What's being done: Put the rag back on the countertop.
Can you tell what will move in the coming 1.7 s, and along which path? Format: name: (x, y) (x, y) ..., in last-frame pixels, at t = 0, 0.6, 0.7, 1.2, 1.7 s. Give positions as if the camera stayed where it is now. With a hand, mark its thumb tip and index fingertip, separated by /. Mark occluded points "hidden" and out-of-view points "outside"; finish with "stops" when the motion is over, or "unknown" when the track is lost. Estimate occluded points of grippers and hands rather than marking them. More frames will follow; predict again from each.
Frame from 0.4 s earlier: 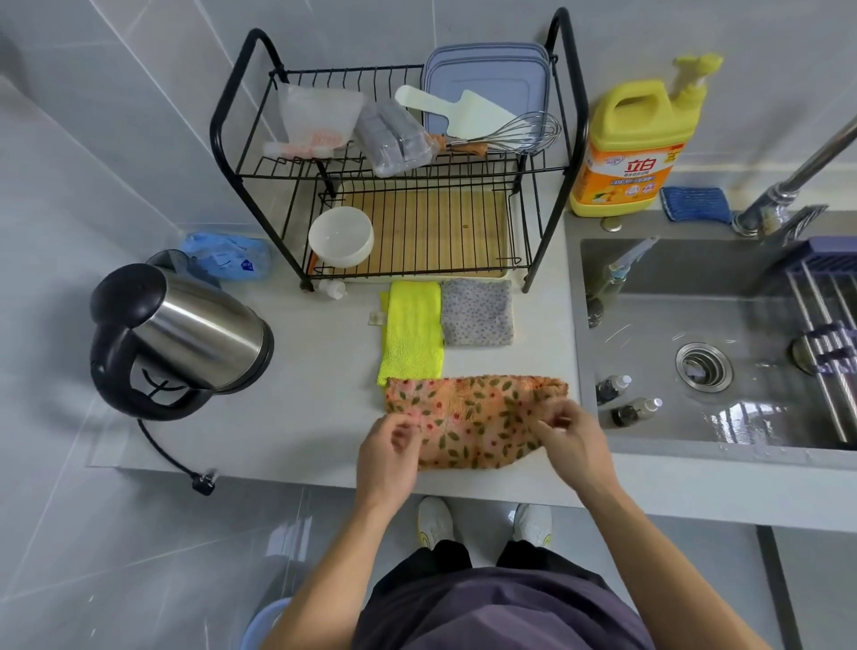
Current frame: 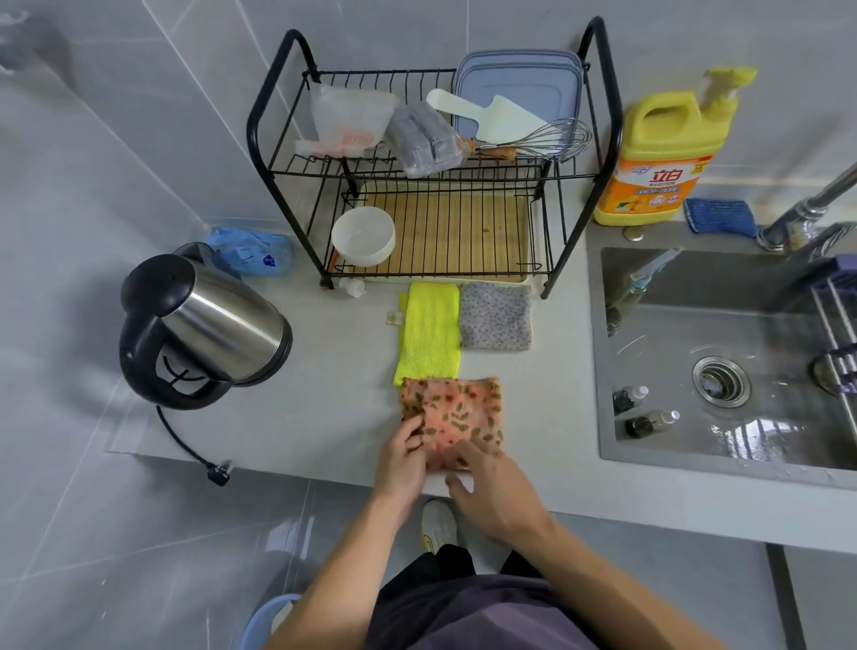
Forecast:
pink floral rag: (454, 421) (456, 425) (473, 428) (503, 410) (503, 386)
left hand: (430, 449)/(431, 418) (432, 450)/(435, 421) (447, 455)/(457, 426) (478, 432)/(480, 382) (486, 407)/(482, 376)
right hand: (450, 471)/(448, 453) (489, 467)/(485, 453) (507, 491)/(507, 473) (522, 433)/(526, 399) (526, 416)/(531, 375)

